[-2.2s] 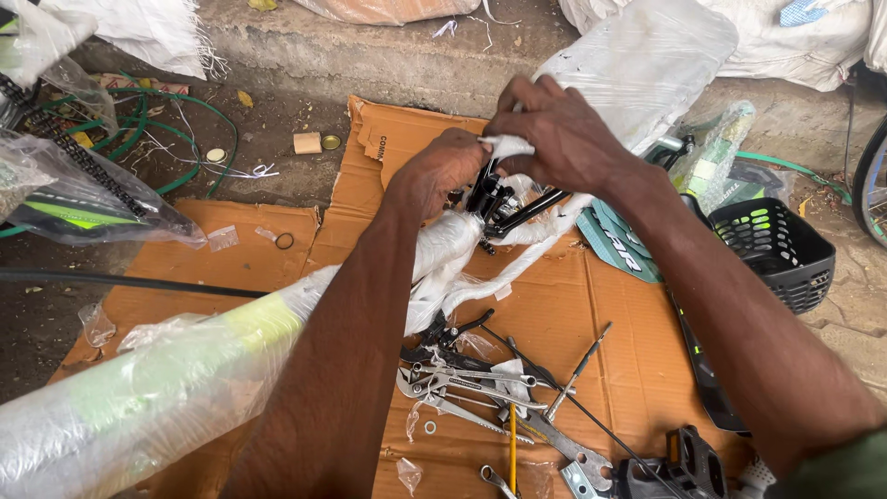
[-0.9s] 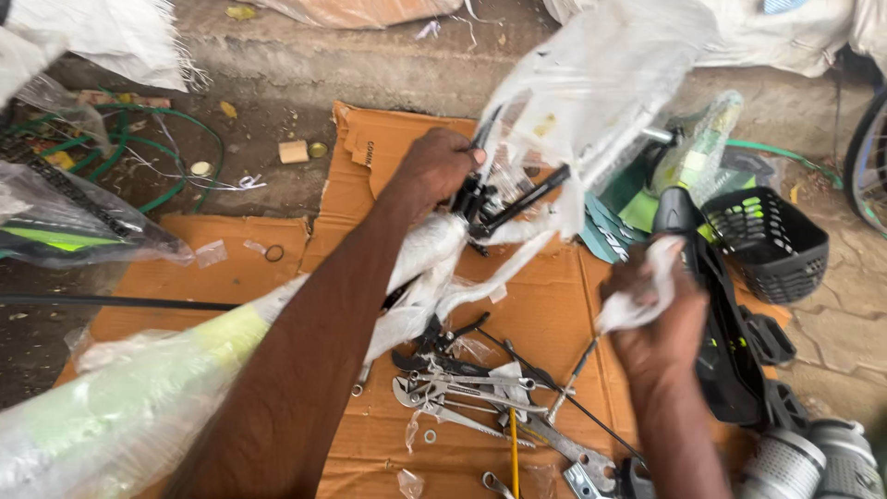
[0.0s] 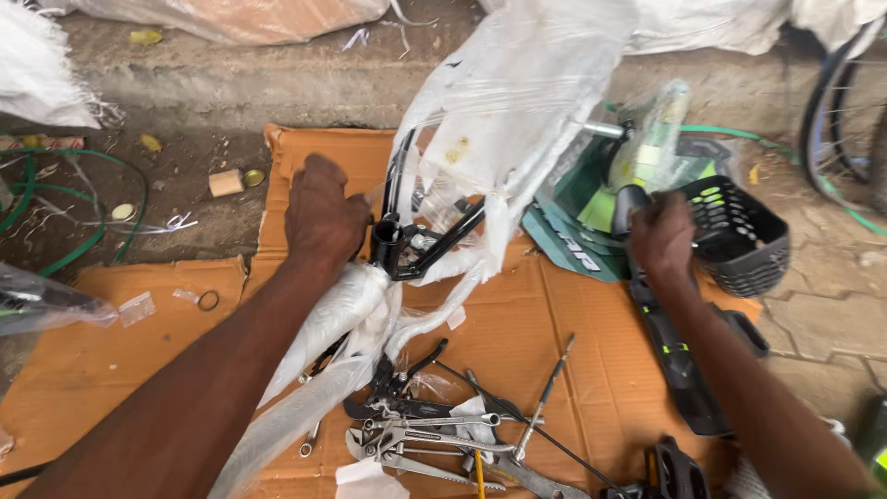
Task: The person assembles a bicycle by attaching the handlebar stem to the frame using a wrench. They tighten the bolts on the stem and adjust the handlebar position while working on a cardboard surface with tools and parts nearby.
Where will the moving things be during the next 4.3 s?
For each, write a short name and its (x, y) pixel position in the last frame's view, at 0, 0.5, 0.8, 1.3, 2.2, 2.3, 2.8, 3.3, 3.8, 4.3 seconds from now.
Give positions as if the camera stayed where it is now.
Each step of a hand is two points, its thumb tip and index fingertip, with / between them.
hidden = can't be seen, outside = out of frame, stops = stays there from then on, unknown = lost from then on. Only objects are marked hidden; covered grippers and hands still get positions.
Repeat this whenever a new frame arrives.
bubble-wrapped green bicycle saddle with post and backrest: (651, 139) (648, 131) (644, 133) (752, 115) (363, 182) (307, 223) (329, 204) (374, 251) (349, 231) (354, 158)
left hand: (368, 191)/(341, 180) (414, 146)/(406, 181) (408, 166)/(411, 211) (396, 171)/(391, 203) (233, 84)/(393, 92) (259, 97)/(386, 110) (269, 99)/(367, 104) (347, 141)/(372, 137) (223, 101)/(361, 128) (188, 90)/(349, 89)
right hand: (638, 214)/(656, 206) (622, 152)/(668, 140) (637, 158)/(675, 152) (742, 161)/(763, 161) (473, 149)/(352, 101) (429, 198)/(299, 164) (284, 95)/outside (230, 212)/(303, 42) outside/(406, 19) outside

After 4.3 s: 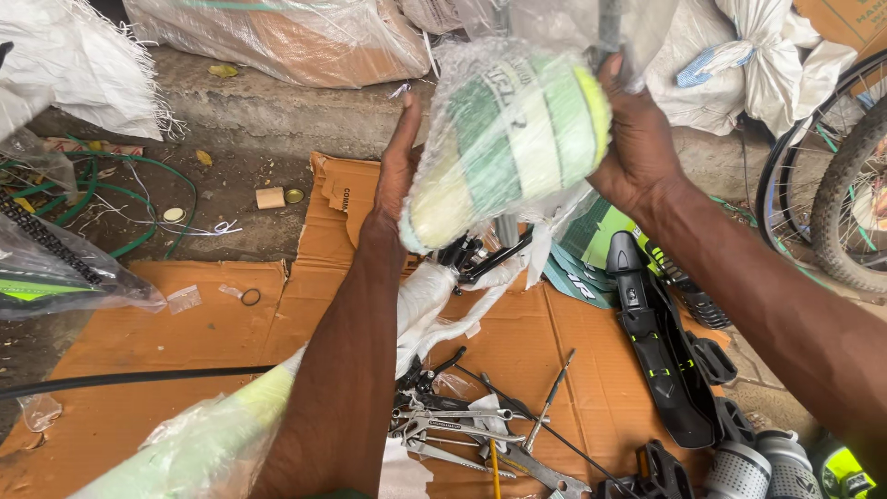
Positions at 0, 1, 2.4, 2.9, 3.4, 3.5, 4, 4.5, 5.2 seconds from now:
bubble-wrapped green bicycle saddle with post and backrest: (506, 141) (514, 170) (508, 180) (498, 206) (488, 189) (489, 188) (493, 178) (503, 184) (503, 184)
left hand: (407, 98)/(480, 109) (461, 111)/(481, 119) (464, 122)/(481, 139) (456, 128)/(477, 136) (452, 268)/(436, 245) (478, 275)/(466, 240) (488, 248)/(489, 214) unknown
right hand: (605, 57)/(586, 51) (566, 174)/(554, 156) (613, 136)/(640, 144) (491, 137)/(507, 162) (488, 129)/(497, 142) (483, 130)/(495, 143) (511, 124)/(514, 156) (493, 253)/(507, 265) (495, 247)/(501, 257)

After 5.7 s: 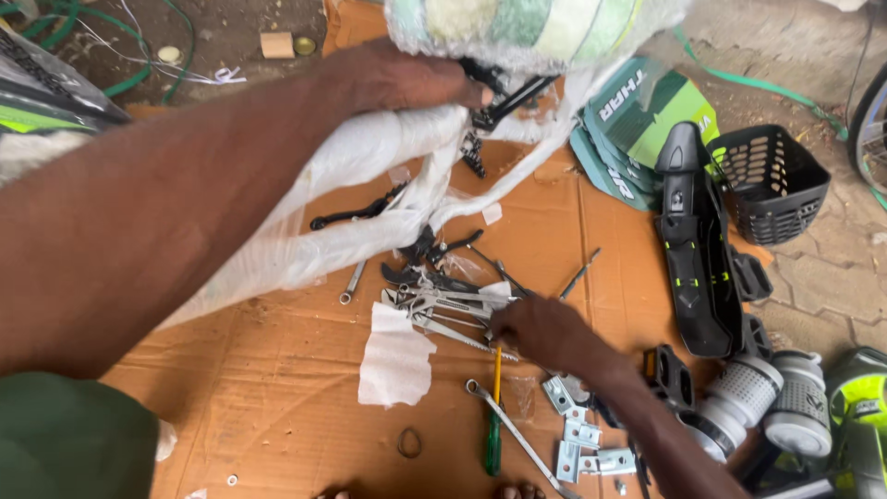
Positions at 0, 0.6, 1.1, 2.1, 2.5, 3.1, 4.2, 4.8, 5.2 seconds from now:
long silver offset ring wrench: (524, 439) (506, 322) (508, 150) (513, 152) (467, 167) (478, 160) (471, 185) (482, 135) (445, 155)
right hand: (503, 332)/(499, 330) (507, 281)/(502, 273) (501, 117)/(493, 139) (500, 123)/(508, 131) (520, 117)/(493, 137) (516, 114)/(493, 130) (511, 115)/(489, 136) (515, 104)/(488, 125) (510, 122)/(486, 136)

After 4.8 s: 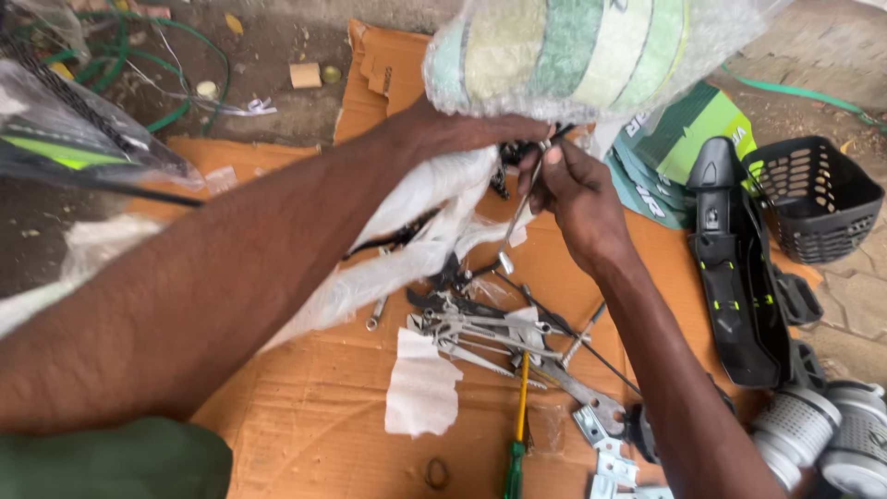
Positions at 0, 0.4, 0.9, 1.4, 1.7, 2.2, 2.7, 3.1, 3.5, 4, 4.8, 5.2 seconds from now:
long silver offset ring wrench: (523, 205) (476, 241) (542, 216) (476, 253) (525, 242) (481, 238) (473, 245) (537, 213) (478, 271) (469, 244) (517, 258) (458, 240)
right hand: (547, 158)/(521, 176) (542, 174)/(520, 187) (553, 167)/(531, 187) (524, 214)/(485, 241) (541, 219)/(516, 254) (517, 239)/(497, 250) (510, 225)/(494, 231) (533, 197)/(516, 206) (519, 237)/(496, 247) (506, 232)/(490, 240) (535, 228)/(512, 250) (501, 226)/(479, 233)

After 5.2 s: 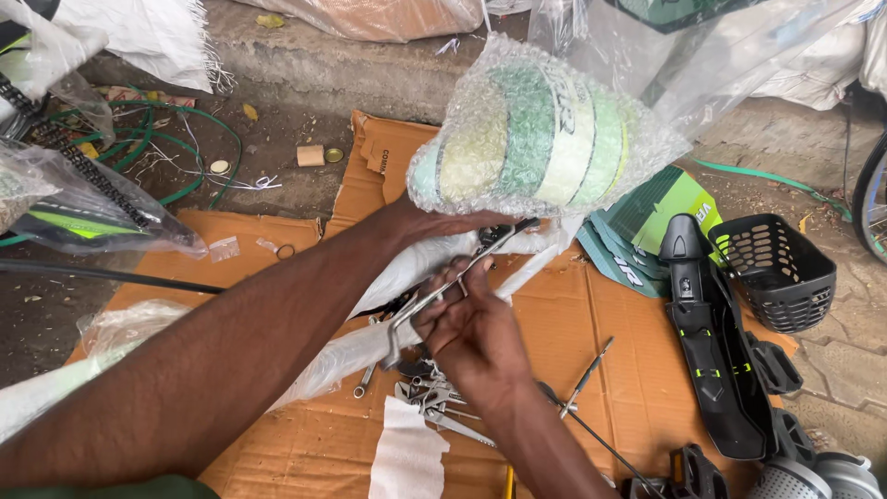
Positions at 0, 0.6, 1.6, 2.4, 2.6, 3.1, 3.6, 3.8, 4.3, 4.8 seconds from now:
long silver offset ring wrench: (443, 287) (455, 293) (501, 282) (505, 284) (482, 275) (500, 282) (514, 262) (511, 261) (487, 300) (457, 271)
right hand: (484, 274)/(464, 280) (488, 276)/(467, 286) (513, 261)/(493, 285) (516, 258)/(495, 279) (502, 251)/(478, 270) (520, 257)/(496, 282) (519, 253)/(498, 266) (508, 257)/(490, 262) (509, 279)/(483, 301) (501, 257)/(479, 267)

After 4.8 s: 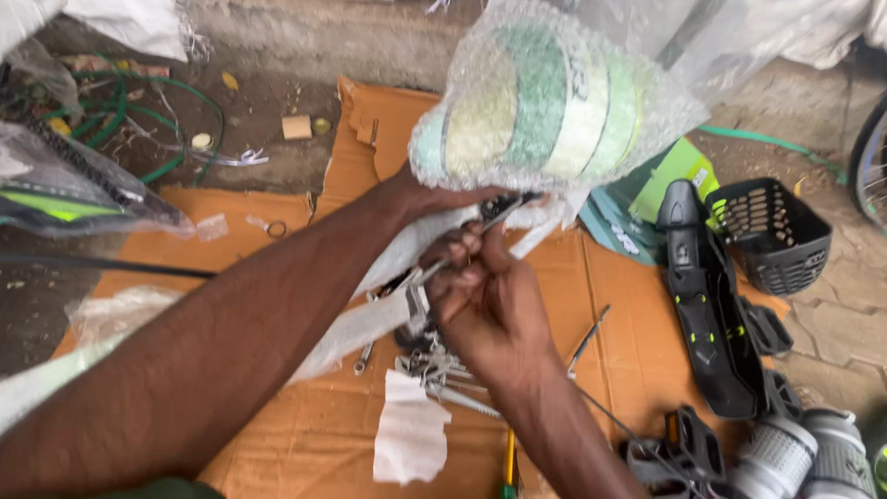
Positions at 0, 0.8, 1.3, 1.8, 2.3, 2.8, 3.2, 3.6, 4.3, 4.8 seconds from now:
long silver offset ring wrench: (457, 254) (512, 252) (471, 296) (455, 270) (516, 242) (471, 261) (472, 272) (481, 289) (441, 249) (520, 250)
right hand: (503, 238)/(482, 250) (521, 236)/(499, 264) (510, 251)/(487, 274) (498, 238)/(470, 255) (515, 233)/(490, 258) (503, 224)/(480, 241) (501, 243)/(483, 251) (505, 251)/(479, 266) (483, 241)/(457, 260) (521, 242)/(502, 255)

